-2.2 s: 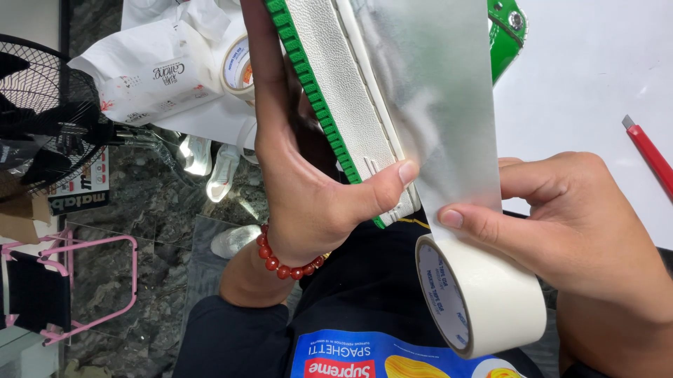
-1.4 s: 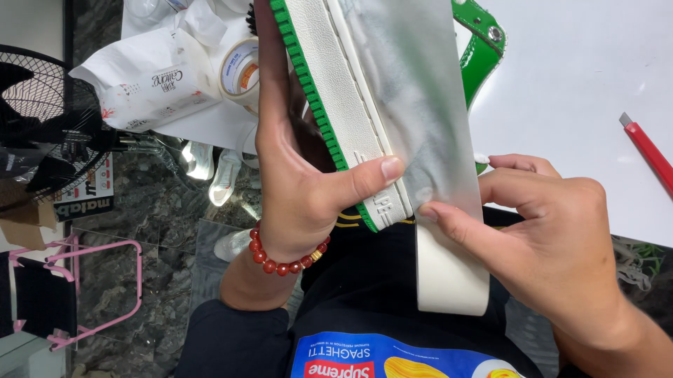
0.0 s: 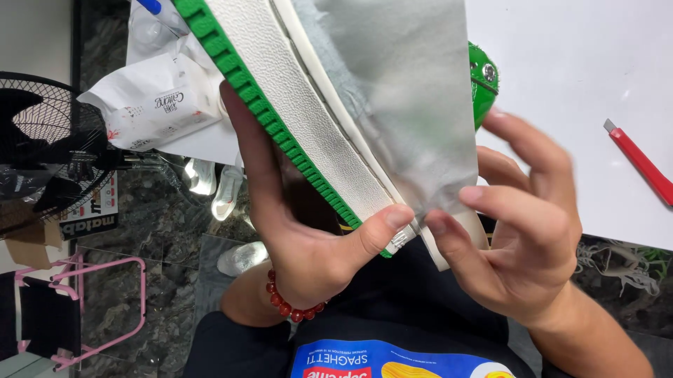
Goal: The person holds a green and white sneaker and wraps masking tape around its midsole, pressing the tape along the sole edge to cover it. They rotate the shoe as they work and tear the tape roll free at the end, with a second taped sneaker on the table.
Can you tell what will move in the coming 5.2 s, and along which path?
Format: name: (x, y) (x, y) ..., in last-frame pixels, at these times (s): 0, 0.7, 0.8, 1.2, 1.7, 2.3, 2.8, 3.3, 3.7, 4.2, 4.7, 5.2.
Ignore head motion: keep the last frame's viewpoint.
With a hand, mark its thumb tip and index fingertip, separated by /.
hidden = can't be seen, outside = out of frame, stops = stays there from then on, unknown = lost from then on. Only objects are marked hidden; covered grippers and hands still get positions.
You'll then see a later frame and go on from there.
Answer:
green and white sneaker: (357, 94) (393, 105) (391, 105) (391, 105) (393, 105) (363, 91) (375, 93) (367, 93) (356, 97) (368, 109) stops
wide masking tape roll: (452, 244) (446, 283) (450, 290) (443, 281) (465, 288) (431, 275) (463, 272) (448, 259) (446, 238) (463, 272) (502, 317) (490, 313)
left hand: (398, 213)/(235, 91) (413, 217)/(290, 69) (412, 216)/(294, 65) (410, 210)/(297, 64) (387, 187)/(295, 56) (376, 160)/(275, 19) (388, 168)/(286, 32) (396, 182)/(252, 53) (390, 171)/(225, 63) (389, 174)/(241, 66) (400, 181)/(241, 65) (401, 195)/(236, 68)
right hand: (436, 208)/(487, 171) (438, 213)/(441, 211) (433, 216)/(441, 210) (439, 225)/(435, 222) (436, 218)/(525, 98) (406, 230)/(508, 143) (453, 198)/(478, 124) (452, 212)/(510, 150) (454, 230)/(461, 168) (448, 222)/(455, 209) (456, 225)/(440, 199) (446, 231)/(436, 209)

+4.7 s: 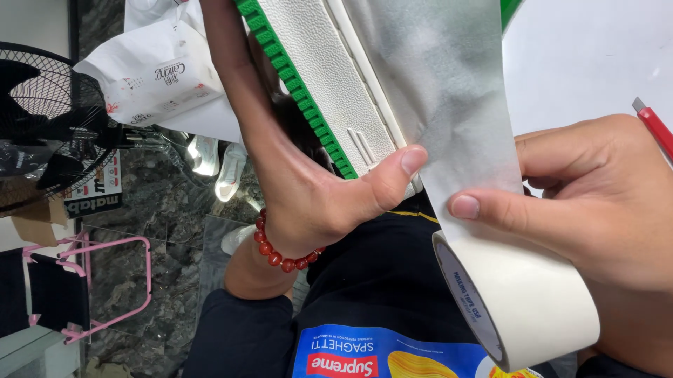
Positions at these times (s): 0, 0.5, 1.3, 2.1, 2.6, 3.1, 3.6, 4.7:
green and white sneaker: (373, 73) (374, 76) (380, 83) (375, 82) (390, 89) (390, 87) (383, 80) (411, 70)
wide masking tape roll: (515, 299) (503, 295) (468, 282) (467, 269) (466, 280) (444, 259) (440, 256) (443, 250)
left hand: (409, 156)/(237, 25) (410, 171)/(230, 27) (396, 159)/(262, 0) (382, 144)/outside (395, 167)/(271, 1) (387, 152)/outside (373, 179)/(275, 1) (419, 218)/(306, 38)
right hand: (468, 203)/(451, 177) (457, 211)/(446, 188) (442, 208)/(479, 212) (444, 211)/(464, 192) (450, 213)/(469, 204) (430, 202)/(482, 193) (440, 208)/(494, 187) (432, 183)/(531, 90)

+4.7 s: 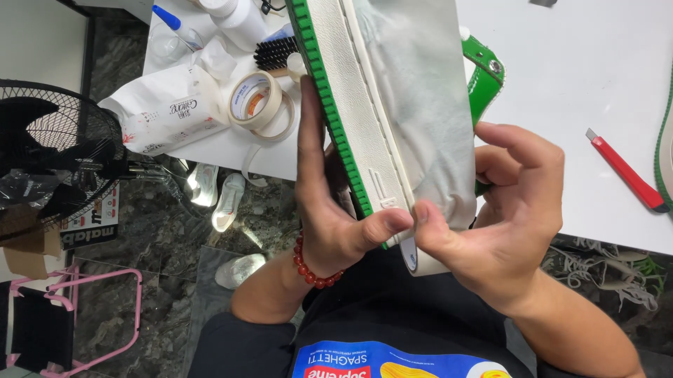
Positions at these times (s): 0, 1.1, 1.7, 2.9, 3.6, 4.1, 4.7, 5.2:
green and white sneaker: (394, 110) (374, 106) (359, 96) (460, 155) (472, 184) (477, 185) (451, 174) (431, 183)
wide masking tape roll: (426, 258) (439, 242) (429, 230) (502, 321) (498, 330) (500, 336) (499, 315) (496, 300)
left hand: (402, 224)/(311, 85) (347, 143)/(295, 48) (308, 126)/(284, 32) (444, 285)/(420, 206) (454, 307)/(475, 274) (457, 304)/(457, 270) (442, 258)/(464, 221) (416, 244)/(402, 186)
right hand: (416, 202)/(487, 127) (425, 205)/(458, 192) (410, 266)/(459, 168) (516, 309)/(517, 195) (523, 287)/(505, 268) (511, 297)/(504, 286) (500, 262)/(489, 257) (479, 231)/(469, 229)

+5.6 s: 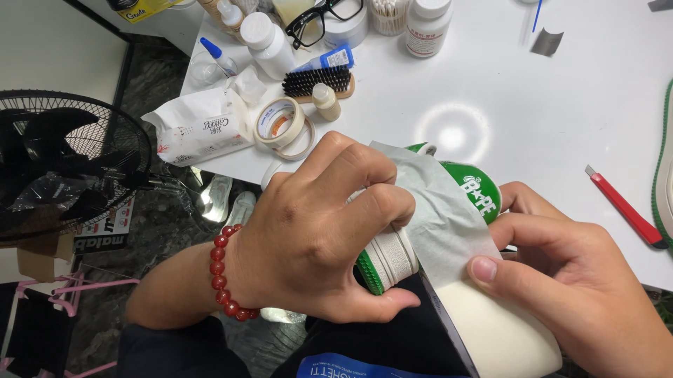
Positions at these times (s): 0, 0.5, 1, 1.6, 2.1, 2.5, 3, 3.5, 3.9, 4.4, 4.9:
green and white sneaker: (426, 215) (405, 240) (404, 250) (399, 252) (397, 256) (395, 252) (394, 237) (393, 225) (395, 223) (391, 209) (372, 189)
wide masking tape roll: (494, 331) (477, 347) (460, 349) (457, 351) (446, 356) (451, 351) (465, 340) (473, 331) (468, 336) (452, 318) (486, 296)
left hand: (414, 294)/(396, 213) (402, 350)/(365, 243) (387, 348)/(370, 277) (382, 361)/(360, 272) (375, 353)/(368, 297) (376, 337)/(366, 285) (382, 324)/(378, 287) (382, 303)/(377, 255) (382, 299)/(385, 271) (383, 275)/(379, 247) (369, 255)/(354, 210)
right hand: (477, 266)/(466, 262) (471, 305)/(472, 297) (466, 314)/(460, 308) (463, 318)/(466, 315) (456, 325)/(458, 325) (459, 319)/(456, 313) (456, 299)/(472, 292) (452, 276)/(458, 268) (451, 282)/(456, 275) (454, 302)/(448, 254) (481, 337)/(470, 277)

